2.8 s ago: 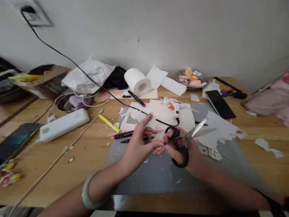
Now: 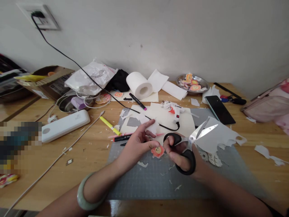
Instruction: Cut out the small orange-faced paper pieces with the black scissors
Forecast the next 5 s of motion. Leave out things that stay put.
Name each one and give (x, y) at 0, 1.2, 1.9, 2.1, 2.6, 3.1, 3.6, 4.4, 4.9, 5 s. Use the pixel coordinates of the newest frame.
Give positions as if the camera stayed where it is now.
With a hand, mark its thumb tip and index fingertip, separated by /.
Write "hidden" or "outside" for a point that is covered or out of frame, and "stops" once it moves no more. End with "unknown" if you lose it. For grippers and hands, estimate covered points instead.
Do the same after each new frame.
black-handled scissors: (188, 144) (164, 158) (164, 157) (162, 156) (163, 156) (163, 155) (162, 156) (162, 154) stops
small white paper piece: (156, 139) (151, 133) (151, 133) (150, 131) (151, 132) (145, 128) stops
left hand: (162, 142)/(155, 121) (153, 135)/(155, 124) (156, 138)/(157, 124) (155, 137)/(156, 122) (157, 139)/(158, 121) (150, 131)/(150, 118) (150, 132)/(150, 119) (153, 136)/(154, 120) stops
right hand: (165, 154)/(171, 146) (154, 167)/(157, 170) (154, 162)/(162, 166) (154, 160)/(162, 166) (154, 158)/(161, 163) (153, 162)/(162, 166) (152, 164)/(161, 167) (154, 162)/(161, 164) (154, 161)/(163, 162) (153, 160)/(162, 162)

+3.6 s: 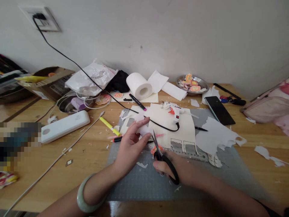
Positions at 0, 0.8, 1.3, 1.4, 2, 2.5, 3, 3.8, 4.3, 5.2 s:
left hand: (150, 132)/(149, 120) (152, 137)/(153, 121) (153, 137)/(154, 121) (152, 136)/(152, 120) (154, 137)/(153, 120) (154, 138)/(154, 120) stops
right hand: (152, 165)/(161, 168) (154, 162)/(161, 165) (153, 162)/(162, 163) (153, 161)/(162, 162) (153, 163)/(160, 164) (152, 159)/(162, 163) (153, 161)/(161, 161) (152, 162)/(160, 162) (152, 158)/(161, 164) (150, 159)/(158, 163)

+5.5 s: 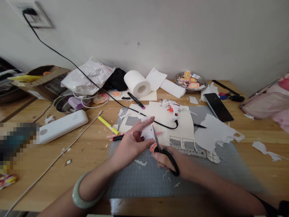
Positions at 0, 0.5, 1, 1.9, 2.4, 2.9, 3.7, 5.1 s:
black-handled scissors: (161, 151) (162, 148) (163, 151) (165, 151) (168, 148) (197, 135) (194, 129) (194, 129)
small white paper piece: (148, 132) (147, 131) (147, 131) (147, 131) (146, 131) (136, 123) (136, 123) (142, 126)
left hand: (154, 140)/(154, 119) (152, 138)/(152, 117) (154, 138)/(152, 117) (153, 137)/(151, 117) (152, 137)/(151, 116) (143, 123)/(135, 109) (142, 122)/(135, 109) (150, 127)/(147, 125)
right hand: (151, 156)/(159, 160) (151, 149)/(156, 157) (151, 156)/(157, 160) (155, 146)/(159, 160) (154, 150)/(163, 157) (192, 143)/(188, 134) (213, 104)/(225, 97) (228, 101)/(228, 101)

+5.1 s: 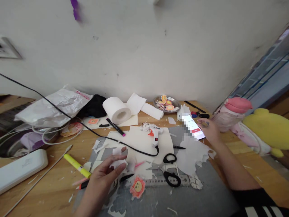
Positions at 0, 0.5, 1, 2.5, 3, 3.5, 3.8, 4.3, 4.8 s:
small white paper piece: (119, 162) (123, 166) (129, 176) (135, 172) (133, 171) (144, 168) (143, 170) (141, 171) (142, 176)
left hand: (127, 162)/(125, 158) (130, 167)/(131, 160) (136, 181)/(135, 157) (138, 177)/(132, 180) (135, 177)/(132, 175) (138, 186)/(139, 184) (138, 180)/(135, 173) (140, 183)/(134, 181) (135, 175)/(129, 177)
right hand: (197, 120)/(197, 120) (179, 128)/(178, 132) (137, 180)/(138, 181) (139, 181)/(140, 182) (138, 181)/(140, 185) (138, 177)/(139, 183) (138, 176)/(139, 180) (140, 176)/(151, 179) (138, 189)/(139, 178)

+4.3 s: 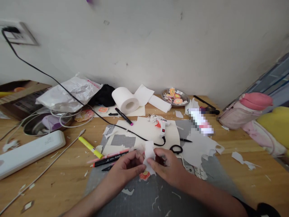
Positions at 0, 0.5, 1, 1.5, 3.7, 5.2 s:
black-handled scissors: (175, 151) (175, 151) (175, 151) (175, 151) hidden (174, 163)
small white paper piece: (149, 157) (150, 161) (154, 157) (150, 157) (135, 147) (134, 152)
left hand: (149, 166)/(143, 165) (144, 159)/(139, 161) (148, 164)/(146, 166) (144, 158)/(140, 162) (136, 149)/(133, 147) (137, 154)/(139, 146)
right hand: (148, 161)/(159, 165) (146, 172)/(147, 163) (148, 165)/(151, 166) (148, 158)/(150, 162) (158, 158)/(153, 155) (175, 176)/(169, 169)

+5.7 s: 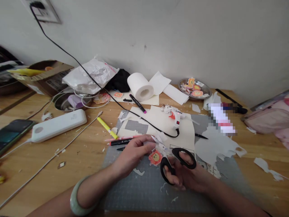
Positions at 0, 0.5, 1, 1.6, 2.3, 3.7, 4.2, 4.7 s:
black-handled scissors: (171, 158) (173, 158) (171, 159) (188, 147) (170, 160) (166, 166) (167, 169) (167, 170)
small white paper piece: (156, 142) (155, 143) (156, 143) (150, 139) (151, 138) (152, 146) (151, 149) (153, 154)
left hand: (156, 144)/(158, 145) (156, 146)/(158, 148) (158, 151)/(159, 151) (150, 140)/(153, 133) (144, 136)/(151, 138) (157, 151)/(160, 143) (158, 154)/(161, 147) (158, 153)/(159, 148)
right hand: (179, 149)/(166, 170) (181, 147)/(172, 176) (181, 149)/(173, 180) (201, 141)/(184, 166) (180, 163)/(161, 177) (172, 175)/(164, 179) (164, 188)/(166, 181) (165, 189)/(167, 183)

